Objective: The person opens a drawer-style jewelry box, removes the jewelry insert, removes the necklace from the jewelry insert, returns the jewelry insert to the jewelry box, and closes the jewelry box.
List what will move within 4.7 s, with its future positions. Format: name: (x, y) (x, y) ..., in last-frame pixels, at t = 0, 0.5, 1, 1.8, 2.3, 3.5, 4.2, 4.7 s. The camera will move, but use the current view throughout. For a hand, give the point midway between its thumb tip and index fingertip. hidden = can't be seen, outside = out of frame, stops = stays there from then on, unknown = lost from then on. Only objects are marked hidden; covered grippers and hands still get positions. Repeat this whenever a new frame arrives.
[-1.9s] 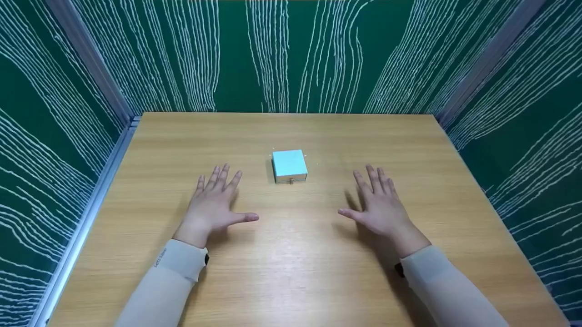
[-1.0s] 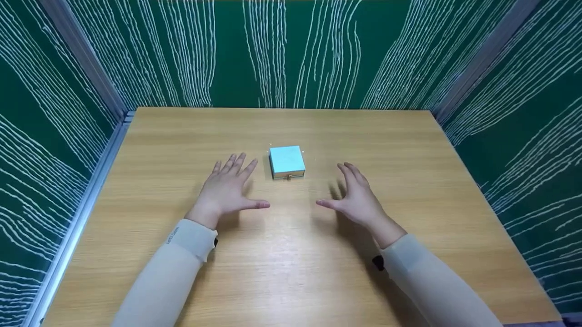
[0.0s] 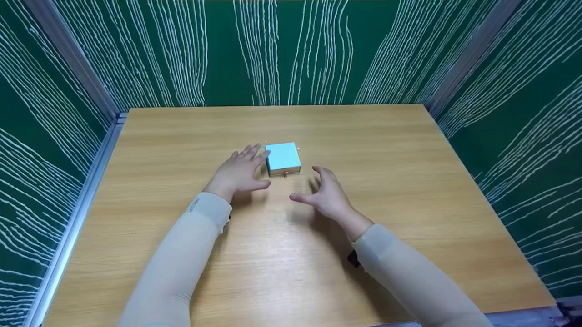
left hand: (282, 164) (283, 150) stops
right hand: (314, 178) (307, 177) (304, 172) (299, 174) stops

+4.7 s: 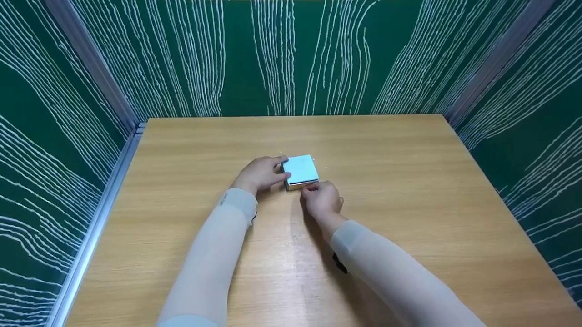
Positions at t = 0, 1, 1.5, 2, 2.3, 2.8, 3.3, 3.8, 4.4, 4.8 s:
right hand: (314, 189) (315, 194) (315, 198) (316, 201) (317, 202) (317, 204) (317, 206) (317, 209) stops

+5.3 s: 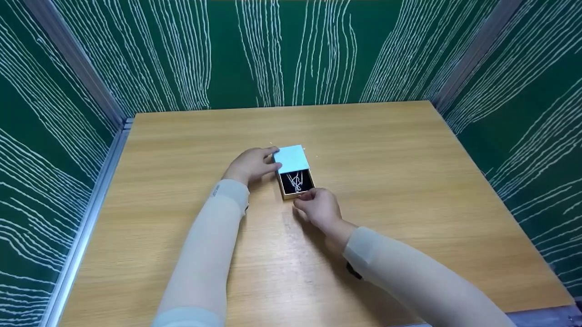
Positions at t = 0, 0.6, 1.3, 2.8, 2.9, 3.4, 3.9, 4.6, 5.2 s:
right hand: (309, 200) (310, 185) (309, 180) stops

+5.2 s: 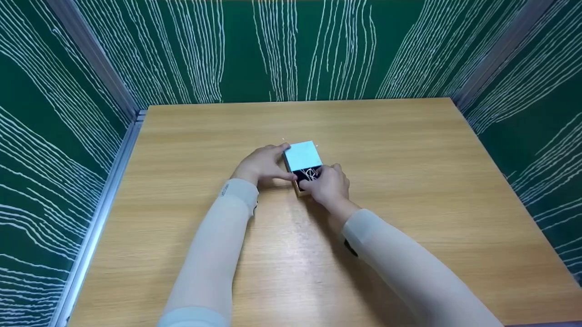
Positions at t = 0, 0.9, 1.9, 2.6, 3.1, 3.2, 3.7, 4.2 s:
right hand: (320, 178) (323, 178) (324, 183) (327, 183) (330, 183) (330, 182) (326, 182) (328, 187)

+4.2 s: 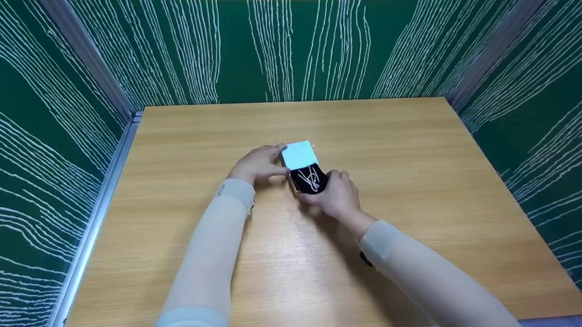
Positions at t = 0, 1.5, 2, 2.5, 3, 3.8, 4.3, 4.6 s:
left hand: (301, 155) (301, 157) (297, 158) (299, 162) (309, 172) (310, 178) (308, 180) (304, 181)
right hand: (324, 186) (333, 181) stops

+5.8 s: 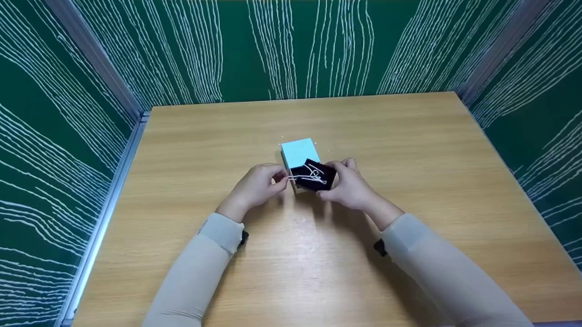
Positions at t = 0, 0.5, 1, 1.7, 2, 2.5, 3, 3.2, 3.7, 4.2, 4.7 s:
black square jewelry insert: (316, 175) (316, 177) (315, 178) (314, 180) (314, 182) (312, 185) (310, 186) (312, 187) (313, 185) (310, 187) (308, 187)
silver necklace: (312, 176) (311, 176) (310, 179) (308, 181) (308, 182) (306, 182) (303, 182) (301, 179) stops
left hand: (299, 179) (298, 179) (297, 182) (294, 182) (294, 181) (291, 177) (289, 173) (287, 172) (285, 171) (294, 177) (299, 179)

